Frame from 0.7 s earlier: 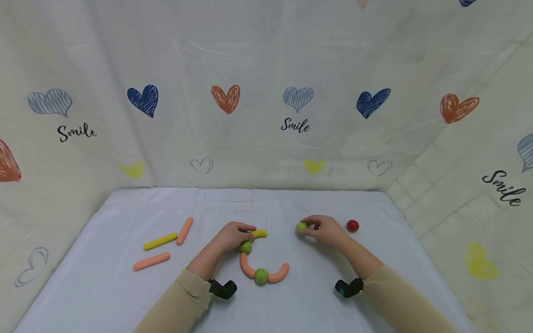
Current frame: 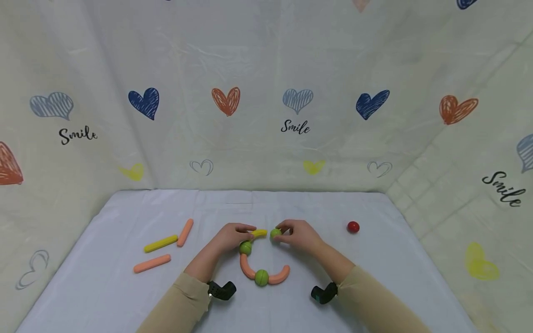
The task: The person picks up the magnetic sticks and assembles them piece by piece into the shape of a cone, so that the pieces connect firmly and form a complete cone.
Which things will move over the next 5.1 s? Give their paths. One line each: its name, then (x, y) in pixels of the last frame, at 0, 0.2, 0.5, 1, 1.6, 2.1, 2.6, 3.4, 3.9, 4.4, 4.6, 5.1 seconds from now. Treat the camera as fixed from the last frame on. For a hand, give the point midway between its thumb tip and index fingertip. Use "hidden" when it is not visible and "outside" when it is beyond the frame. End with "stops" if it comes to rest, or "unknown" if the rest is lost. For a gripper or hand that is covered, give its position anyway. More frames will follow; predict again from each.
right hand: (281, 236) (280, 236) (278, 237) (279, 234) (286, 249) (288, 271) (286, 280) (285, 265) (286, 259) (286, 255) stops

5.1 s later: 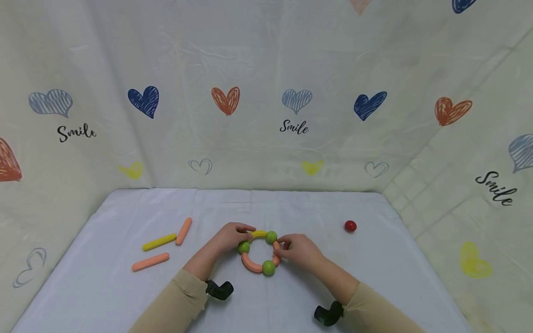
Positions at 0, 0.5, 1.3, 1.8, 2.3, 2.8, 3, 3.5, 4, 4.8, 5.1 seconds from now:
green magnetic ball: (272, 238) (267, 235) (259, 237) stops
straight peach magnetic stick: (184, 231) (184, 231) (184, 231) (184, 231) (184, 231) (184, 231) (184, 231) (184, 231) (187, 231) (188, 225) (195, 223)
left hand: (261, 235) (258, 238) (255, 246) (250, 240) (234, 232) (202, 218) (195, 215) (195, 218) (196, 222) (200, 216) (208, 213)
right hand: (282, 250) (280, 244) stops

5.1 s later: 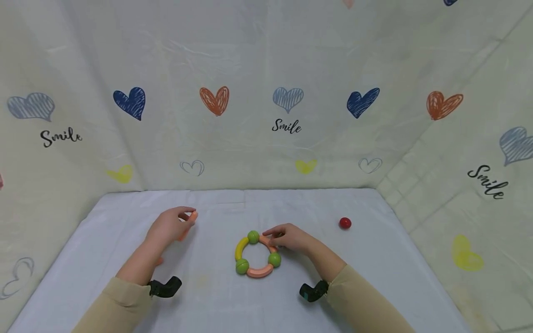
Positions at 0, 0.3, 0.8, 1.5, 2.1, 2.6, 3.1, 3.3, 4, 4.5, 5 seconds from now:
straight peach magnetic stick: (187, 226) (201, 228) (236, 223) (252, 222) stops
straight peach magnetic stick: (160, 261) (160, 261) (160, 261) (160, 261) (160, 261) (160, 261) (160, 261) (160, 261) (160, 261) (145, 270) (153, 263)
left hand: (201, 215) (211, 218) (244, 215) (261, 216) (263, 217) (251, 215) (218, 230) (198, 238) (164, 260) (161, 267) (170, 260)

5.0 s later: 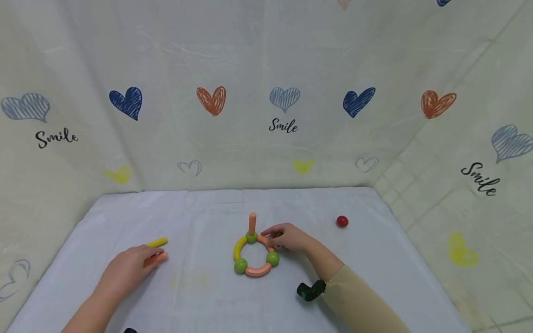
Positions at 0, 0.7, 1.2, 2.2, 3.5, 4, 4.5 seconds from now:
green magnetic ball: (252, 238) (252, 238) (252, 238) (252, 238) (252, 237) (258, 237) (263, 239)
straight peach magnetic stick: (252, 223) (252, 223) (252, 223) (252, 223) (253, 222) (260, 223) (266, 226)
straight peach magnetic stick: (152, 261) (203, 247) (238, 247) (241, 252) (238, 250) (235, 243) (234, 229)
left hand: (168, 260) (218, 245) (247, 242) (247, 250) (244, 265) (239, 257) (236, 242)

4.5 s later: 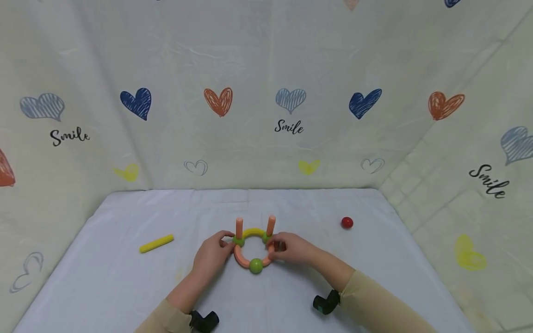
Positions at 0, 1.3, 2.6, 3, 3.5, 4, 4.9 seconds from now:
straight peach magnetic stick: (239, 228) (243, 217) stops
straight yellow magnetic stick: (157, 243) (157, 243) (165, 240) (165, 239) (172, 230) (207, 233) (246, 241)
left hand: (241, 241) (227, 231) (173, 243) (174, 241) (183, 229) (216, 230) (255, 237)

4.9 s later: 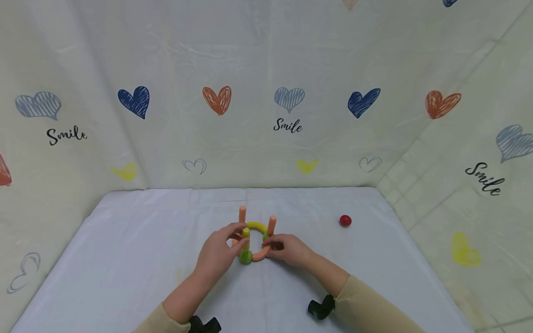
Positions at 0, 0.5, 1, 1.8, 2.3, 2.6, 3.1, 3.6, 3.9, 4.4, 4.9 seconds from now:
left hand: (255, 235) (256, 237) (249, 233) (242, 238) stops
right hand: (271, 251) (271, 252) (271, 252) (271, 252) (272, 248) (277, 247) (317, 231) (352, 214) (356, 214) (352, 221) (350, 224)

